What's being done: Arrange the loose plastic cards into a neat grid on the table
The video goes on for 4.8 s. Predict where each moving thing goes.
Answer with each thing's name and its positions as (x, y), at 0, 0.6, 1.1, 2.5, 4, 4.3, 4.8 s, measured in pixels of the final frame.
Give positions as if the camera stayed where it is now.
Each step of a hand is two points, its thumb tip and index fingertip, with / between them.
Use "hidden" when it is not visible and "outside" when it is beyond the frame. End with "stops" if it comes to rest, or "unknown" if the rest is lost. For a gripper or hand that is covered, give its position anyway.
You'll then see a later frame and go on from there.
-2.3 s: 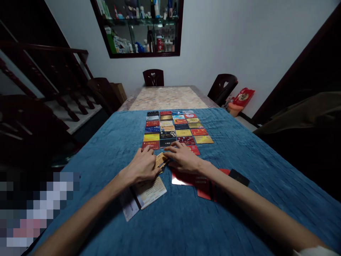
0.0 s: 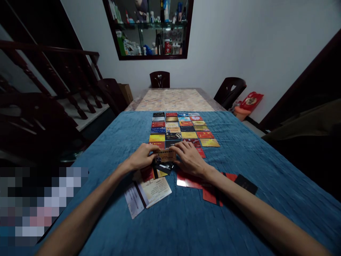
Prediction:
gold VIP card: (166, 155) (168, 151) (172, 146) (175, 127) stops
left hand: (155, 155)/(161, 156) (159, 151)/(165, 149) (164, 152)/(168, 141) (169, 131)/(170, 129) (168, 130)/(170, 130) (166, 133)/(168, 133) (162, 145)/(164, 146)
right hand: (174, 160)/(169, 149) (177, 154)/(170, 146) (181, 151)/(175, 140) (180, 131)/(179, 130) (179, 130)/(178, 128) (180, 133)/(179, 132) (171, 151)/(171, 149)

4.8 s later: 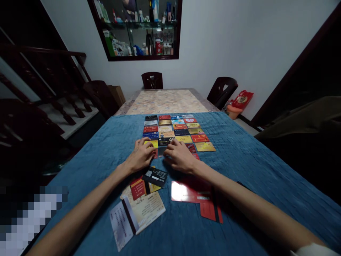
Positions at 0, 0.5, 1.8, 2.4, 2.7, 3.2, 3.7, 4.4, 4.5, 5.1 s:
black printed card: (155, 176) (153, 177) (153, 179) (155, 177) (155, 173) (158, 165) (157, 165) (157, 165) (157, 165) (154, 162)
left hand: (154, 153)/(157, 154) (150, 169)/(154, 170) (147, 187)/(152, 178) (148, 181)/(151, 180) (146, 171)/(152, 172) (145, 165)/(153, 161) (147, 167)/(154, 160) (147, 168)/(153, 161) (147, 168)/(153, 162) (145, 164)/(150, 158)
right hand: (165, 160)/(165, 157) (154, 187)/(157, 173) (160, 188)/(159, 176) (161, 184)/(163, 180) (163, 173)/(164, 176) (166, 165)/(163, 167) (169, 166)/(160, 162) (169, 168)/(160, 161) (169, 168)/(159, 160) (166, 161)/(157, 155)

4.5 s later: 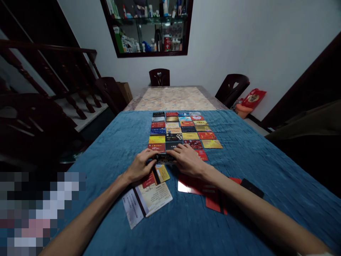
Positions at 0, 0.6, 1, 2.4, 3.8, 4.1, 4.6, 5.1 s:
black printed card: (164, 158) (163, 154) (165, 150) (218, 150) (226, 152) (226, 152) (225, 153) (221, 154)
left hand: (155, 160)/(161, 155) (153, 156)/(158, 151) (156, 154)/(160, 144) (200, 156)/(205, 144) (210, 157)/(211, 153) (211, 157)/(211, 154) (211, 157)/(211, 155) (188, 152)/(189, 151)
right hand: (176, 161)/(166, 154) (174, 154)/(165, 148) (174, 151)/(168, 145) (218, 156)/(213, 139) (224, 158)/(220, 150) stops

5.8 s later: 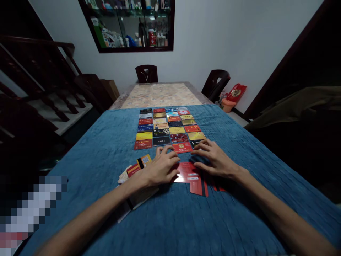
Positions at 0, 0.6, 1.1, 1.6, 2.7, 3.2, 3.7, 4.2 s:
red card with emblem: (185, 171) (182, 171) (182, 171) (177, 166) (178, 157) (178, 154) (178, 150) (180, 145)
left hand: (178, 172)/(181, 166) (179, 178)/(179, 172) (176, 175)/(175, 175) (170, 164)/(173, 168) (169, 157)/(175, 157) (169, 154)/(175, 153) (169, 151)/(175, 142) (172, 151)/(177, 138)
right hand: (194, 164)/(189, 156) (188, 178)/(185, 168) (187, 176)/(187, 172) (182, 165)/(180, 167) (186, 156)/(180, 154) (188, 156)/(179, 148) (187, 152)/(181, 143) (189, 148)/(182, 135)

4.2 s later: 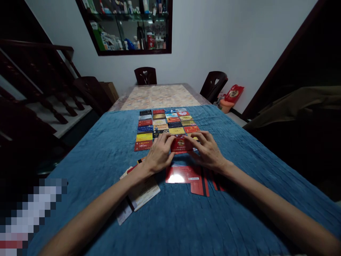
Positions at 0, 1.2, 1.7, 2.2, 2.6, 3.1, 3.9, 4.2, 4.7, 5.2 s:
left hand: (173, 152)/(177, 139) (177, 153)/(177, 149) (177, 153)/(177, 150) (178, 152)/(177, 150) (178, 152)/(177, 152) (178, 152)/(177, 153) (171, 156)/(176, 154) (163, 157)/(167, 152) (174, 179)/(174, 173) (177, 183)/(177, 176)
right hand: (189, 148)/(183, 135) (188, 152)/(185, 146) (188, 152)/(185, 147) (188, 152)/(186, 148) (187, 152)/(186, 148) (187, 152)/(186, 148) (187, 152)/(185, 148) (184, 153)/(182, 150) (185, 179)/(183, 169) (189, 183)/(185, 173)

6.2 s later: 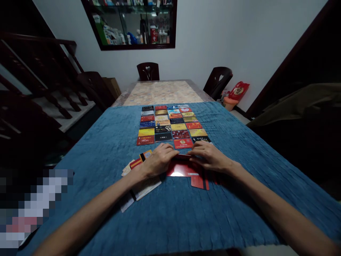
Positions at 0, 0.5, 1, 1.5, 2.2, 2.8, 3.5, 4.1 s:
red card with emblem: (183, 156) (182, 154) (182, 153) (181, 150) (179, 144) (182, 139) (182, 141) (182, 142)
left hand: (173, 155)/(179, 154) (170, 153)/(179, 151) (170, 155)/(179, 151) (168, 152)/(177, 149) (170, 146)/(179, 139) (173, 145)/(177, 133) (176, 146)/(177, 137) (177, 148)/(175, 142)
right hand: (191, 158)/(185, 157) (192, 156)/(187, 155) (191, 154)/(187, 155) (190, 151)/(183, 144) (190, 146)/(182, 137) (191, 144)/(186, 130) (190, 145)/(187, 136) (189, 147)/(187, 139)

